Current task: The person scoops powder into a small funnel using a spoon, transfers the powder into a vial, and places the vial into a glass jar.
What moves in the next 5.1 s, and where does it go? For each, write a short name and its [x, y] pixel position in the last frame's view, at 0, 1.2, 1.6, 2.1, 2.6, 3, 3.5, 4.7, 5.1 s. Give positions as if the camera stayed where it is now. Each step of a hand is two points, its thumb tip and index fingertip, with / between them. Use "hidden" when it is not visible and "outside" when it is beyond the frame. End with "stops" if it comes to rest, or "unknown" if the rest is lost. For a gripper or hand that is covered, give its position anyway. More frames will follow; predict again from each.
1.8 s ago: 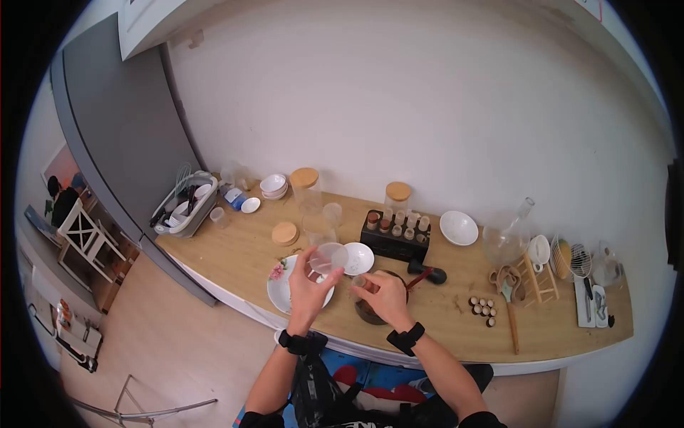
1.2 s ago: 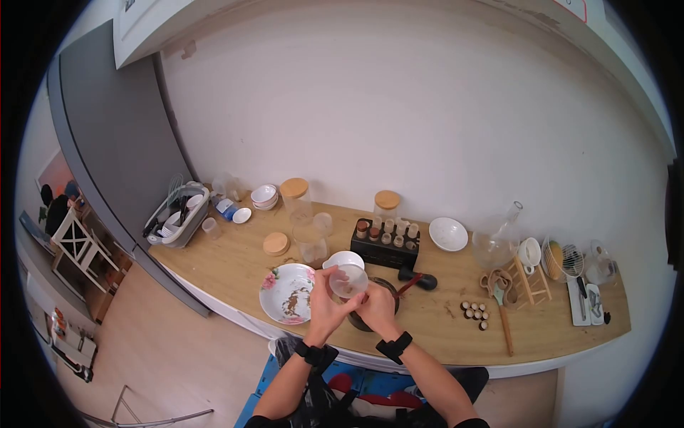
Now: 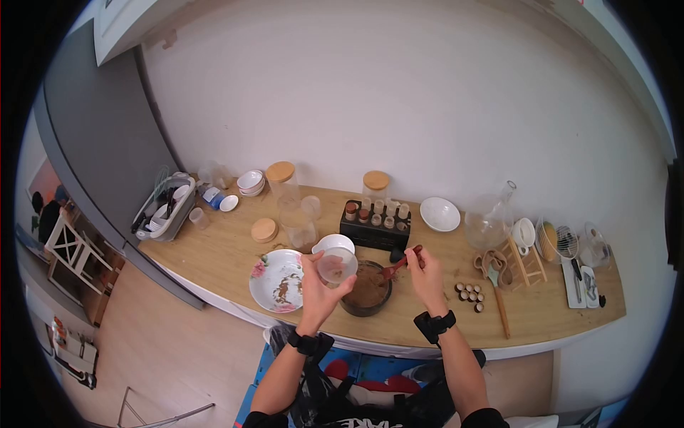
red long-handled spoon: [399, 264] [387, 233] [370, 240] [370, 242] [368, 244] [362, 252] [403, 257] [400, 233] [373, 242]
right hand: [408, 252]/[407, 255] [416, 211]/[406, 219] [392, 219]/[384, 226] [389, 225]/[383, 231] [390, 229]/[384, 232] [378, 242]/[374, 241] [426, 244]/[418, 246] [431, 214]/[420, 220] [396, 225]/[388, 229]

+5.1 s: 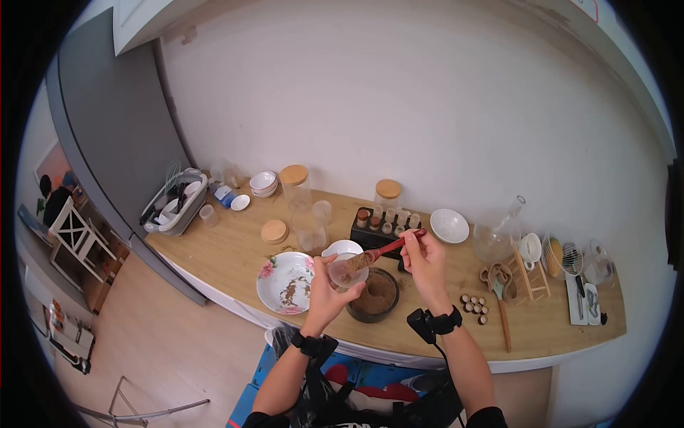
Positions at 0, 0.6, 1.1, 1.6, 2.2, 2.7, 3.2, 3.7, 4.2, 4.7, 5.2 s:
red long-handled spoon: [385, 249] [382, 249] [385, 254] [410, 264] [402, 281] [418, 264] [393, 253] [383, 259] [412, 263] [401, 283] [401, 283]
right hand: [410, 234]/[401, 237] [402, 240]/[395, 240] [398, 253]/[393, 249] [425, 253]/[421, 255] [409, 270]/[407, 274] [439, 251]/[430, 256] [413, 242]/[405, 244] [400, 252]/[395, 249] [431, 252]/[426, 254] [405, 278]/[410, 270] [342, 292]/[348, 276]

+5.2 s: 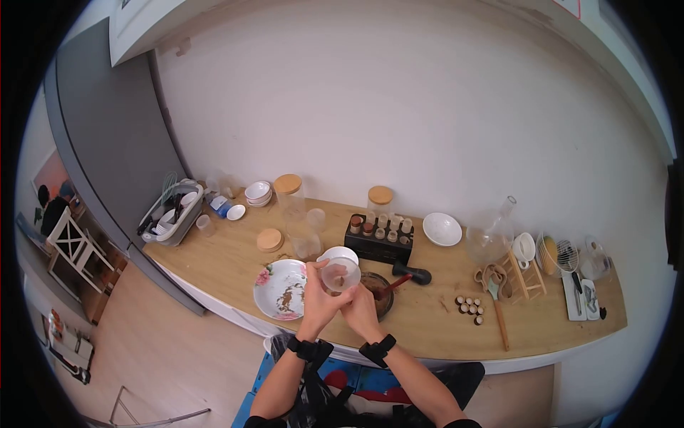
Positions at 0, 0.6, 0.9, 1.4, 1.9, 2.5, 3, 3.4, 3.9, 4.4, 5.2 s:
small translucent plastic funnel: [340, 275] [337, 276] [289, 275] [289, 291] [291, 293] [296, 292] [298, 291] [297, 293] stops
clear glass vial: hidden hidden [342, 288] [351, 268] [350, 262] [347, 260] [349, 260] [351, 260] [345, 246] [292, 224] [292, 210]
left hand: [355, 287]/[328, 263] [353, 287]/[325, 264] [305, 272]/[287, 273] [303, 295]/[283, 292] [301, 296]/[271, 283] [306, 294]/[292, 285] [311, 292]/[302, 283] [315, 291]/[308, 284] [329, 251]/[346, 250] [274, 224]/[281, 227] [300, 210]/[291, 204]
right hand: [336, 296]/[342, 280] [340, 296]/[342, 283] [336, 294]/[343, 282] [345, 269]/[353, 259] [345, 254]/[352, 253] [342, 261]/[348, 251] [343, 264]/[348, 251] [346, 262]/[352, 249] [343, 248]/[350, 232] [422, 301]/[419, 300] [418, 307]/[416, 306]

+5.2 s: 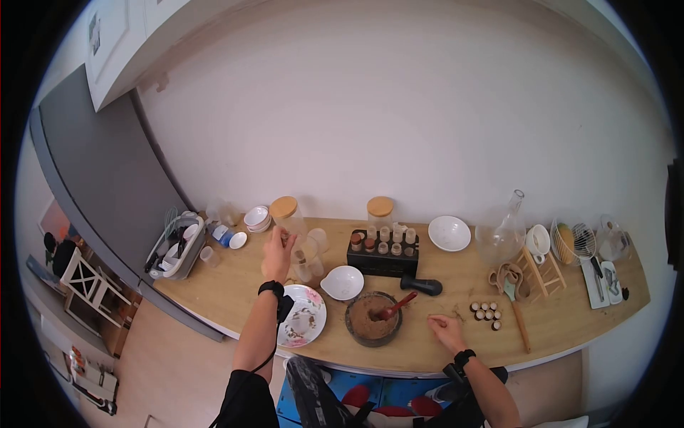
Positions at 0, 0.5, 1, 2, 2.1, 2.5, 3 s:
clear glass vial: [286, 236] [292, 239] [286, 233] [284, 240] [291, 246] [349, 287] [415, 237]
left hand: [294, 235]/[284, 231] [302, 240]/[291, 230] [300, 230]/[287, 222] [263, 247]/[267, 250] [273, 258]/[278, 262] [329, 297]/[333, 293] [301, 310]/[304, 312]
right hand: [430, 321]/[429, 319] [431, 323]/[429, 320] [431, 322]/[429, 319] [421, 278]/[417, 271] [390, 282]/[387, 272] [349, 288]/[351, 274] [410, 241]/[418, 232]

